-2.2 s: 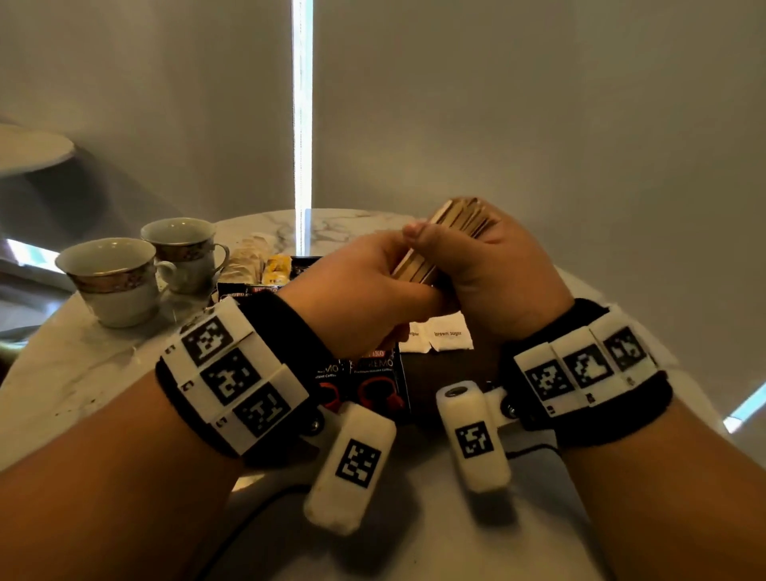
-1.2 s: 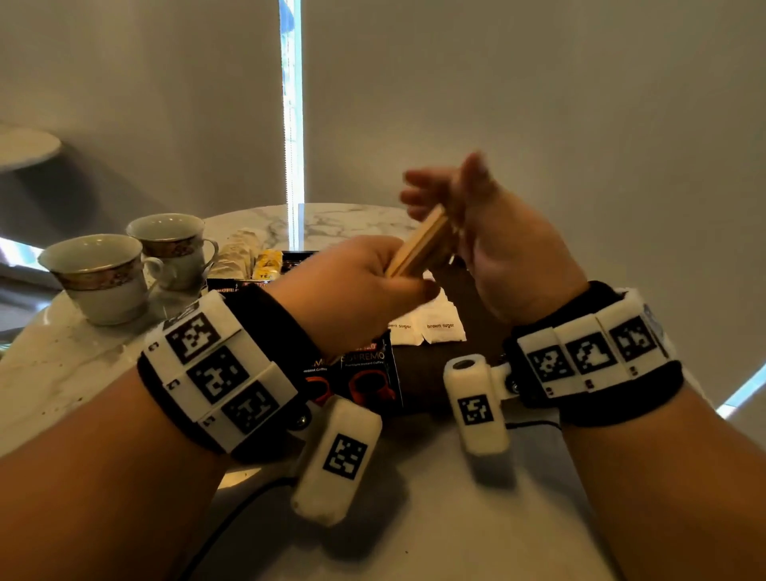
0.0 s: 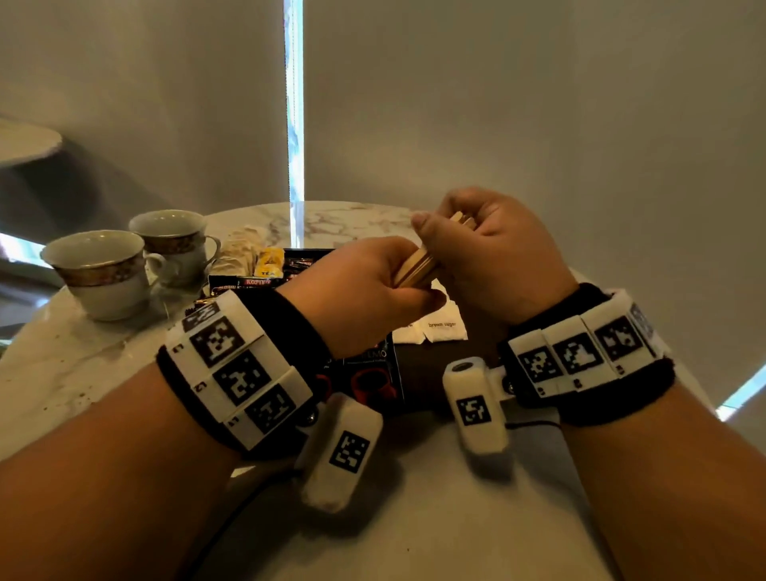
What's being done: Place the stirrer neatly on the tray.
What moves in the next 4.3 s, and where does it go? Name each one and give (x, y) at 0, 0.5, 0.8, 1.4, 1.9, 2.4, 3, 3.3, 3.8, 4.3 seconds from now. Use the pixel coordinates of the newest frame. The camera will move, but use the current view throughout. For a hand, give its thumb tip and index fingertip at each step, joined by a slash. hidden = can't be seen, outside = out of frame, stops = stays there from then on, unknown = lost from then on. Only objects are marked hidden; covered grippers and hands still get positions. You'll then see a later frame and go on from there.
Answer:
first bundle of wooden stirrers: (413, 271) (406, 287) (406, 290) (347, 193) (405, 261) (412, 274) (360, 214) (368, 225) (350, 278) (407, 250)
left hand: (453, 287)/(442, 270) (442, 296)/(436, 285) (442, 303)/(437, 289) (380, 167)/(373, 187) (447, 280)/(442, 276) (447, 284)/(438, 282) (390, 177)/(399, 208) (398, 195)/(402, 219) (297, 131)/(326, 186) (293, 137)/(347, 168)
right hand: (411, 212)/(430, 240) (484, 176)/(386, 187) (471, 183)/(372, 204) (471, 165)/(353, 223) (426, 178)/(420, 196) (428, 184)/(434, 227) (390, 235)/(384, 243) (360, 284)/(350, 257) (346, 313)/(336, 302) (394, 268)/(382, 260)

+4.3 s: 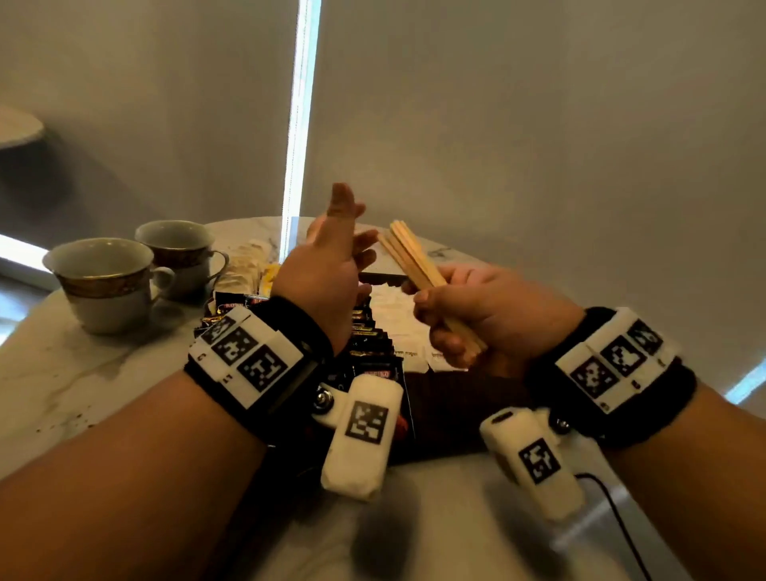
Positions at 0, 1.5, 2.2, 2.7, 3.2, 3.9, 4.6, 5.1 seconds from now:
first bundle of wooden stirrers: (432, 287) (460, 310) stops
second bundle of wooden stirrers: (540, 341) (540, 341) (540, 341) (543, 339) (556, 326) (565, 276) (415, 308) (407, 284)
left hand: (341, 175)/(377, 203) (314, 185)/(358, 212) (310, 187)/(357, 213) (311, 189)/(357, 215) (311, 192)/(360, 217) (318, 195)/(365, 222) (415, 251)/(414, 266) (387, 223)/(390, 234)
right hand: (416, 303)/(403, 293) (509, 334)/(520, 336) (519, 324)/(556, 322) (520, 341)/(541, 326) (542, 332)/(550, 326) (535, 265)/(533, 260) (395, 298)/(367, 281) (399, 320)/(376, 303)

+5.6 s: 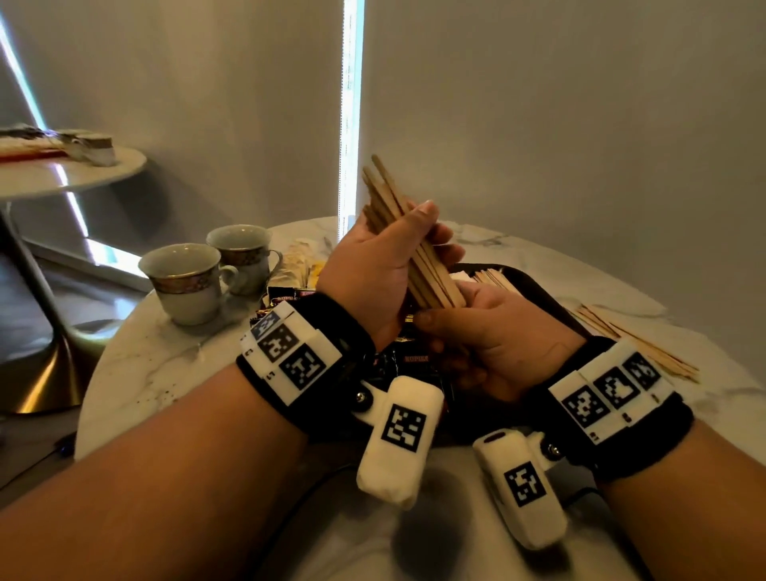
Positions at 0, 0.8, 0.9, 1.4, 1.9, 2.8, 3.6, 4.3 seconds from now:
second bundle of wooden stirrers: (415, 249) (398, 248) (378, 228) (399, 225) (414, 221) (472, 307) (452, 323) (424, 229)
left hand: (428, 212)/(426, 218) (430, 203)/(422, 254) (407, 186)/(401, 220) (439, 196)/(432, 220) (460, 224)/(447, 242) (504, 325)/(502, 306) (502, 331)/(491, 323) (461, 195)/(444, 209)
right hand: (421, 321)/(408, 306) (427, 279)/(397, 301) (448, 253)/(401, 296) (528, 211)/(407, 256) (530, 199)/(420, 246) (609, 166)/(497, 181) (526, 227)/(433, 250) (526, 208)/(405, 258)

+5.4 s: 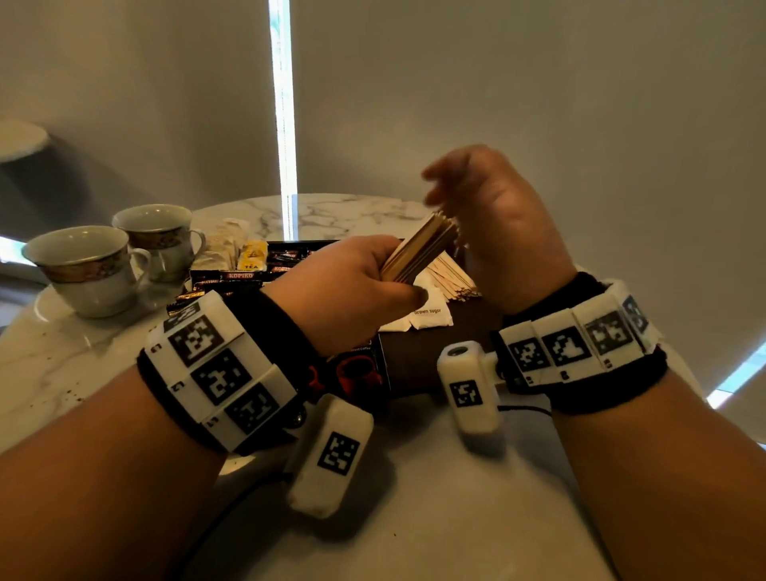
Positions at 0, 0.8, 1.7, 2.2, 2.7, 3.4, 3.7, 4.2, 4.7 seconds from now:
second bundle of wooden stirrers: (397, 271) (303, 182) (344, 220) (350, 246) (350, 279) (412, 244) (482, 247) (460, 257) (456, 265)
left hand: (433, 282)/(428, 272) (342, 152)/(332, 165) (372, 176)/(368, 204) (322, 134)/(336, 140) (301, 138)/(326, 174) (297, 138)/(314, 168) (280, 141)/(299, 171) (281, 148)/(304, 177) (282, 150)/(307, 181)
right hand: (432, 150)/(424, 177) (473, 173)/(386, 225) (351, 279)/(333, 252) (341, 305)/(337, 291) (331, 269)/(325, 286) (391, 257)/(377, 253) (459, 249)/(469, 256) (453, 270)/(465, 270) (435, 259)/(465, 258)

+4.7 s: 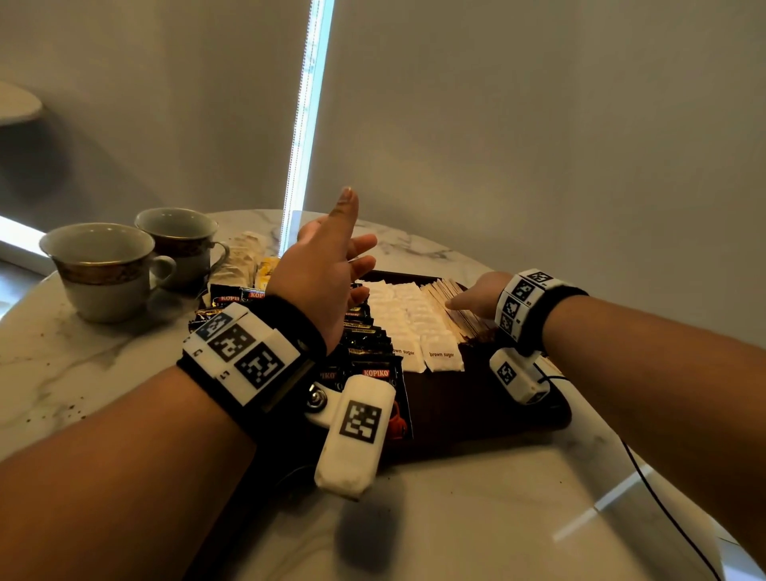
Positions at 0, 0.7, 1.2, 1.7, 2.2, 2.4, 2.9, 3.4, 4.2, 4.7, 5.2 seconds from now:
thin bundle of wooden stirrers: (555, 359) (555, 359) (555, 359) (544, 353) (546, 353) (545, 353) (551, 353) (583, 340) (566, 335) (509, 295) (452, 317)
left hand: (345, 189)/(352, 216) (344, 189)/(353, 217) (343, 188)/(350, 217) (344, 193)/(355, 221) (344, 194)/(360, 222) (344, 195)/(359, 223) (343, 193)/(360, 224) (339, 192)/(358, 223) (337, 193)/(360, 221) (425, 243)/(424, 252) (431, 270)/(445, 278)
right hand: (447, 302)/(473, 303) (449, 304)/(459, 303) (532, 322)/(555, 324) (528, 359)/(555, 353) (544, 348)/(561, 358) (542, 348)/(555, 363) (547, 354)/(554, 360) (575, 336)/(571, 343) (552, 332)/(548, 338) (465, 284)/(471, 289) (451, 278)/(409, 305)

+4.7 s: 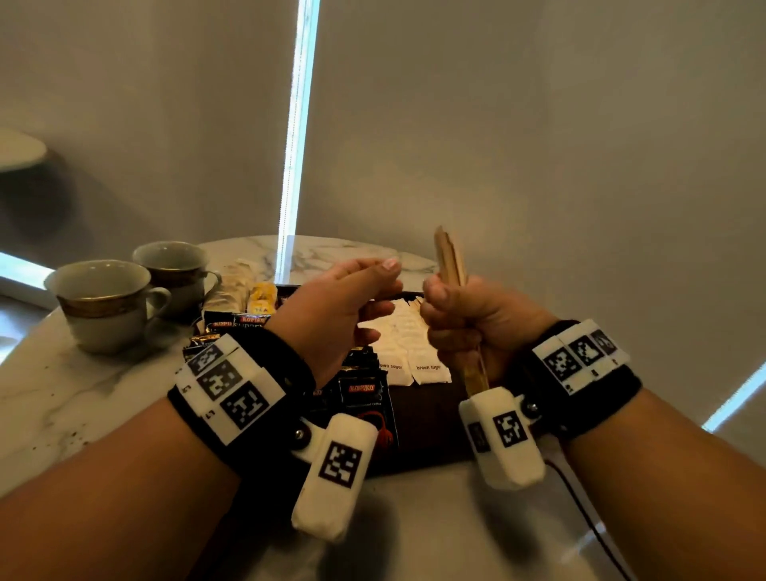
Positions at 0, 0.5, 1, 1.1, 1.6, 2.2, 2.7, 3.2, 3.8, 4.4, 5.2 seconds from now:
thin bundle of wooden stirrers: (461, 309) (409, 326) (375, 283) (365, 294) (347, 277) (396, 315) (428, 321) (424, 333) (410, 293) (387, 259) (433, 331)
left hand: (398, 263)/(400, 271) (405, 287)/(419, 295) (388, 258)/(389, 268) (389, 246)/(386, 287) (364, 221)/(368, 266) (439, 319)/(418, 342) (438, 317)/(440, 344) (432, 334)/(440, 353) (425, 288)/(433, 312) (398, 246)/(414, 252) (446, 326)/(443, 370)
right hand: (431, 300)/(442, 304) (419, 295)/(384, 321) (405, 304)/(392, 344) (395, 315)/(382, 354) (476, 260)/(356, 290) (464, 261)/(421, 281) (425, 271)/(429, 305) (568, 264)/(440, 237) (522, 237)/(423, 266) (486, 248)/(367, 288) (431, 272)/(430, 315)

